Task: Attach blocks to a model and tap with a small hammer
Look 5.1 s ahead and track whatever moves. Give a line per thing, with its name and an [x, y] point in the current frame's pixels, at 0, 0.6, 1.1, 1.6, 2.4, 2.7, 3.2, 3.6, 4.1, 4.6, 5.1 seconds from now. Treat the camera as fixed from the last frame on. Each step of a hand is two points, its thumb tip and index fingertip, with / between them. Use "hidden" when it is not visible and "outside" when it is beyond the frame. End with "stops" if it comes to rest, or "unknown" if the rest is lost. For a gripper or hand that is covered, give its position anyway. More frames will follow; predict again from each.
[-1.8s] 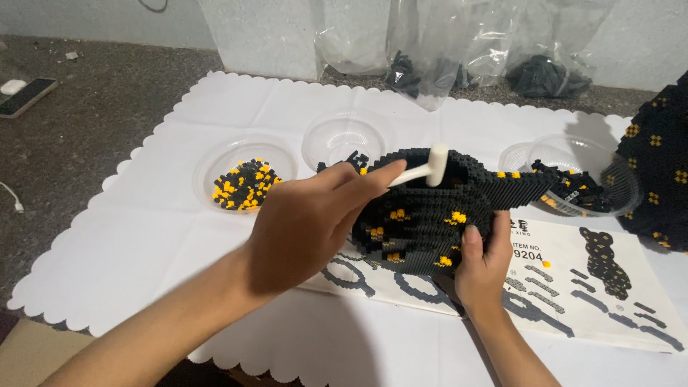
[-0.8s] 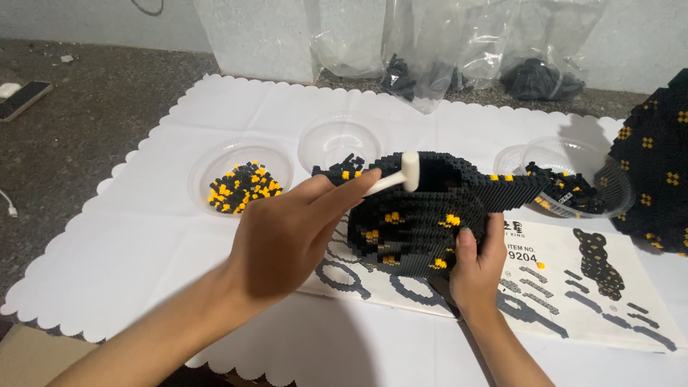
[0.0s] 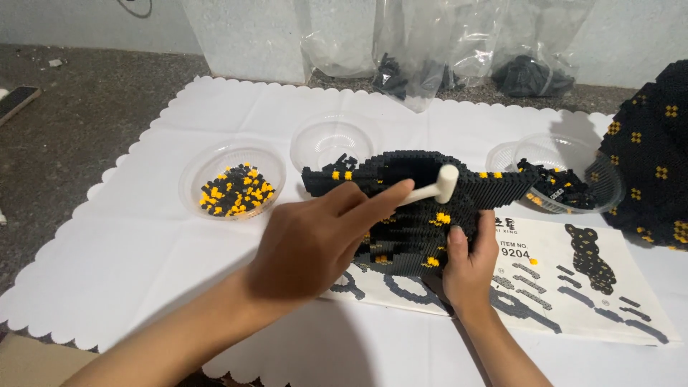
small white hammer: [431, 190] [440, 210] [451, 202] [446, 194] [376, 176] [385, 186] [395, 197] [414, 195] [405, 145] [445, 118] [454, 123]
left hand: [365, 206]/[404, 184] [385, 215]/[420, 200] [369, 213]/[418, 194] [371, 202]/[415, 188] [318, 197]/[351, 178] [317, 205]/[359, 184] [333, 209]/[370, 192] [357, 210]/[387, 188] [394, 202]/[364, 190] [401, 191]/[413, 162] [407, 198]/[416, 164]
right hand: [459, 226]/[460, 207] [462, 228]/[462, 204] [461, 229]/[459, 212] [461, 231]/[460, 211] [461, 228]/[459, 210] [461, 227]/[457, 213] [462, 228]/[463, 202] [468, 233]/[479, 194] [478, 212]/[481, 198] [441, 201]/[434, 183] [437, 210]/[440, 206]

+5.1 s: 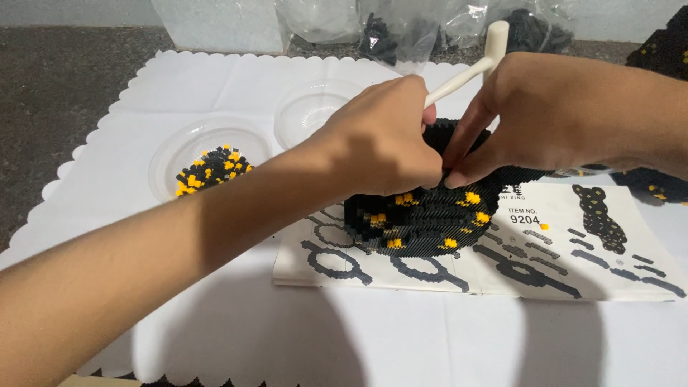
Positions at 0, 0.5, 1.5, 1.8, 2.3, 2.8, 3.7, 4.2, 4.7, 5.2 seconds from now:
small white hammer: [471, 72] [470, 71] [464, 92] [455, 65] [351, 55] [335, 85] [324, 82] [328, 81] [322, 80] [335, 65]
hollow black and yellow block bear head model: [425, 192] [427, 192] [425, 194] [431, 186] [437, 166] [431, 157] [434, 150] [434, 154] [438, 164] [448, 162]
left hand: [417, 170]/[423, 130] [425, 176]/[425, 128] [410, 168]/[428, 143] [443, 138]/[410, 131] [350, 82]/[350, 97] [337, 106]/[336, 110] [329, 102]/[333, 106] [331, 103]/[336, 108] [326, 105]/[338, 114] [336, 95]/[342, 108]
right hand: [451, 182]/[453, 178] [459, 183]/[446, 175] [453, 184]/[435, 168] [470, 182]/[460, 137] [504, 165]/[471, 161] [494, 165]/[472, 156] [505, 157]/[477, 156] [503, 152]/[475, 155] [503, 140]/[493, 125] [557, 172]/[646, 120]

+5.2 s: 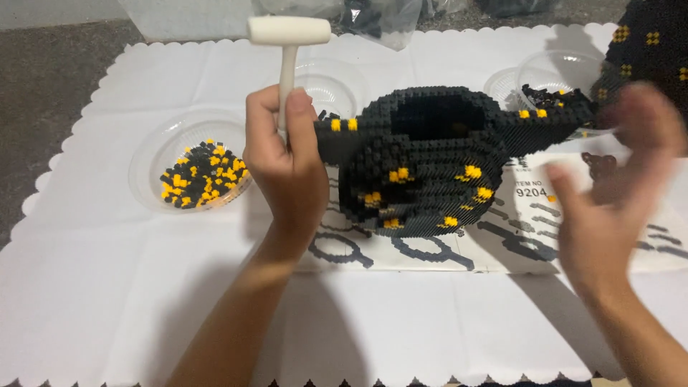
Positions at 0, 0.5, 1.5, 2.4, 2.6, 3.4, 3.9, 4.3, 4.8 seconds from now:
small white hammer: [288, 65] [241, 59] [541, 208] [549, 221] [556, 218] [532, 223] [522, 227] [517, 227] [512, 228]
hollow black and yellow block bear head model: [425, 161] [413, 146] [427, 138] [434, 165] [431, 163] [407, 168] [401, 173] [406, 179] [406, 182]
left hand: [293, 99]/[303, 110] [261, 87]/[281, 104] [457, 211]/[492, 212] [445, 134]/[462, 105] [420, 140]/[452, 141] [411, 170]/[427, 151] [401, 163]/[397, 129] [409, 161]/[399, 147] [265, 76]/[265, 53]
right hand: [545, 162]/[640, 97] [489, 126]/[484, 146] [505, 142]/[518, 182] [564, 197]/[548, 199] [571, 194]/[547, 200] [545, 198]/[522, 205] [533, 202]/[512, 209] [531, 198]/[505, 203] [525, 201]/[499, 197]

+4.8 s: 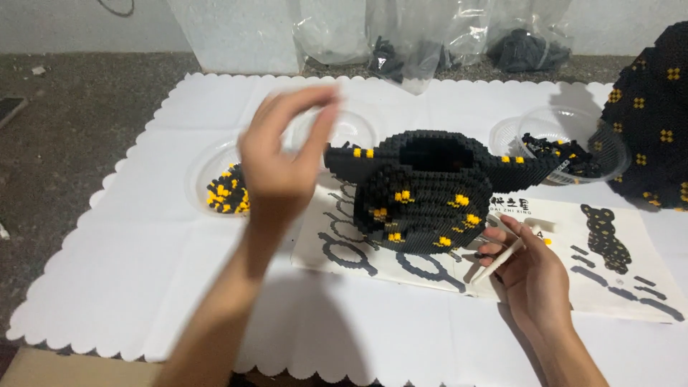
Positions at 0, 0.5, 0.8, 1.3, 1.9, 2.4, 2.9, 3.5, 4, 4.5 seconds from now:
hollow black and yellow block bear head model: [424, 191] [413, 195] [420, 194] [430, 190] [440, 194] [441, 193] [427, 193] [431, 217] [409, 222] [363, 204]
left hand: [332, 110]/[334, 96] [401, 248]/[399, 204] [408, 246]/[400, 206] [416, 238]/[364, 165] [409, 249]/[376, 174] [410, 251]/[376, 173] [414, 261]/[377, 164] [381, 251]/[376, 182] [437, 291]/[389, 188] [382, 249]/[317, 170]
right hand: [524, 225]/[502, 221] [525, 226]/[535, 199] [443, 249]/[468, 181] [446, 259]/[505, 174] [453, 259]/[455, 254] [455, 257]/[467, 234] [445, 247]/[468, 200] [496, 245]/[481, 189] [469, 197]/[436, 154] [439, 256]/[421, 174]

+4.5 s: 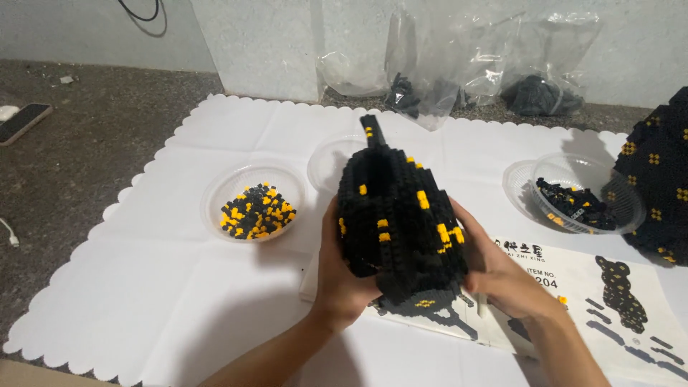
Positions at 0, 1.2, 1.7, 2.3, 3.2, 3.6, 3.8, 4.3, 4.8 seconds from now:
small white hammer: hidden hidden [484, 307] [484, 307] [484, 307] [484, 307] [484, 307] [397, 288] [314, 251]
hollow black and yellow block bear head model: [400, 228] [450, 219] [440, 210] [448, 220] [454, 208] [489, 209] [511, 208] [519, 199] [495, 202]
left hand: [408, 272]/[347, 190] [431, 302]/[405, 236] [428, 291]/[403, 227] [435, 301]/[419, 242] [383, 221]/[376, 187] [408, 277]/[405, 247] [435, 320]/[444, 296] [369, 313]/[359, 314] [384, 242]/[374, 193]
right hand: [464, 284]/[443, 201] [525, 183]/[452, 187] [522, 214]/[458, 207] [490, 221]/[468, 216] [480, 230]/[492, 213] [535, 227]/[533, 199] [562, 238]/[573, 198] [566, 233]/[578, 198] [530, 227]/[564, 232]

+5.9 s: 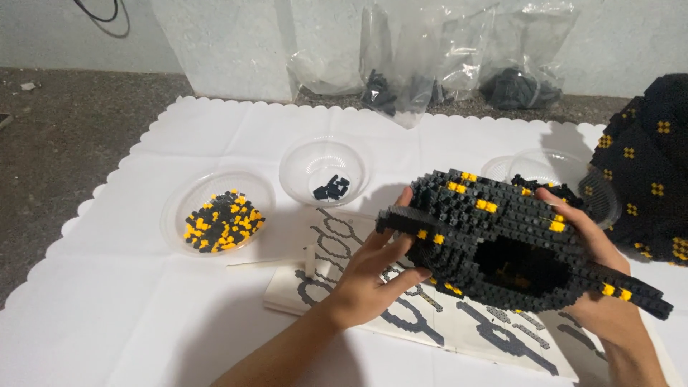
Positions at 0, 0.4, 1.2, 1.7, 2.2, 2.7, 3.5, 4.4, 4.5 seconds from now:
hollow black and yellow block bear head model: [500, 241] [500, 230] [499, 238] [500, 229] [497, 234] [496, 239] [493, 256] [496, 254] [496, 251]
left hand: [426, 273]/[422, 224] [414, 252]/[419, 214] [364, 230]/[410, 225] [366, 240]/[372, 239] [364, 245]/[376, 245] [359, 253]/[390, 248] [388, 256]/[398, 240] [418, 269]/[414, 250] [424, 273]/[426, 245]
right hand: [538, 282]/[548, 203] [545, 285]/[573, 207] [585, 289]/[560, 290] [528, 280]/[600, 284] [581, 291]/[529, 284] [523, 280]/[530, 208] [534, 283]/[535, 221] [557, 284]/[564, 265] [559, 283]/[566, 268]

